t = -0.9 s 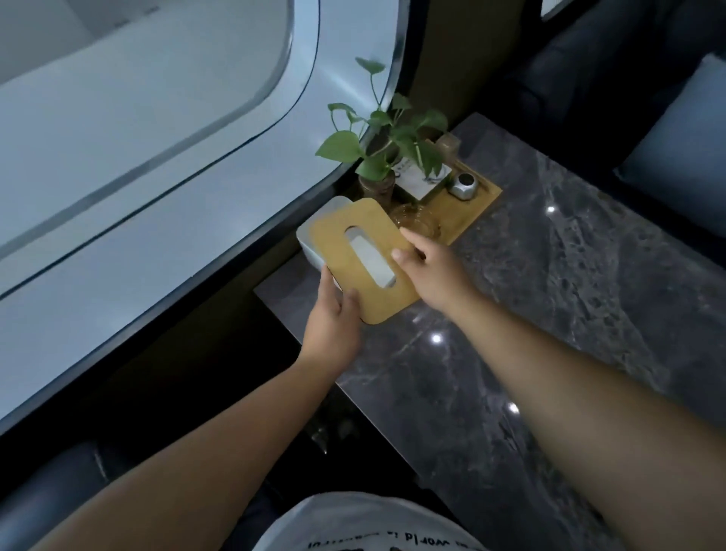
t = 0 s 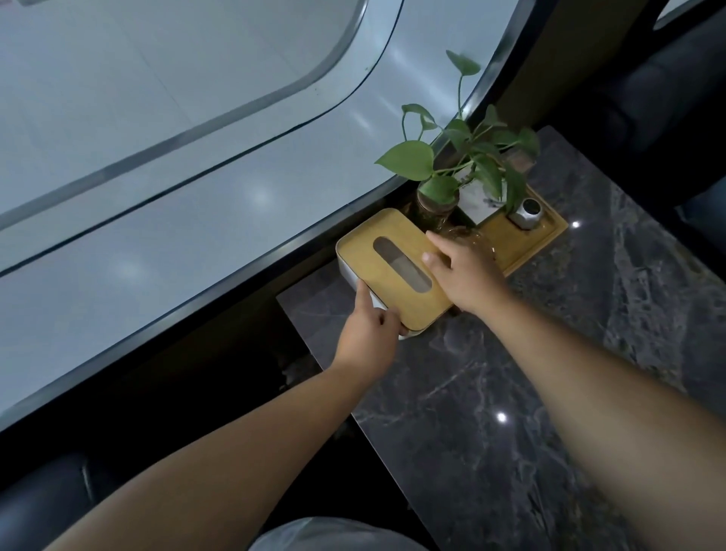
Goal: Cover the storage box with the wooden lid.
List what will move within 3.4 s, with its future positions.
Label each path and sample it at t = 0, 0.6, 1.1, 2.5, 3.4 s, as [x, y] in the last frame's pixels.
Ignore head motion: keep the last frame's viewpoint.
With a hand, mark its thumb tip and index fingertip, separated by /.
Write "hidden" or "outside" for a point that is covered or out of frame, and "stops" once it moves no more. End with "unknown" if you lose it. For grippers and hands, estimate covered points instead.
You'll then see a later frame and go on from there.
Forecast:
left hand: [393, 309]/[368, 271] [391, 310]/[365, 276] [390, 311]/[359, 276] [391, 305]/[369, 261] [387, 298]/[367, 250]
right hand: [426, 252]/[428, 228] [425, 252]/[427, 228] [424, 254]/[428, 232] [424, 248]/[427, 225] [439, 254]/[443, 236]

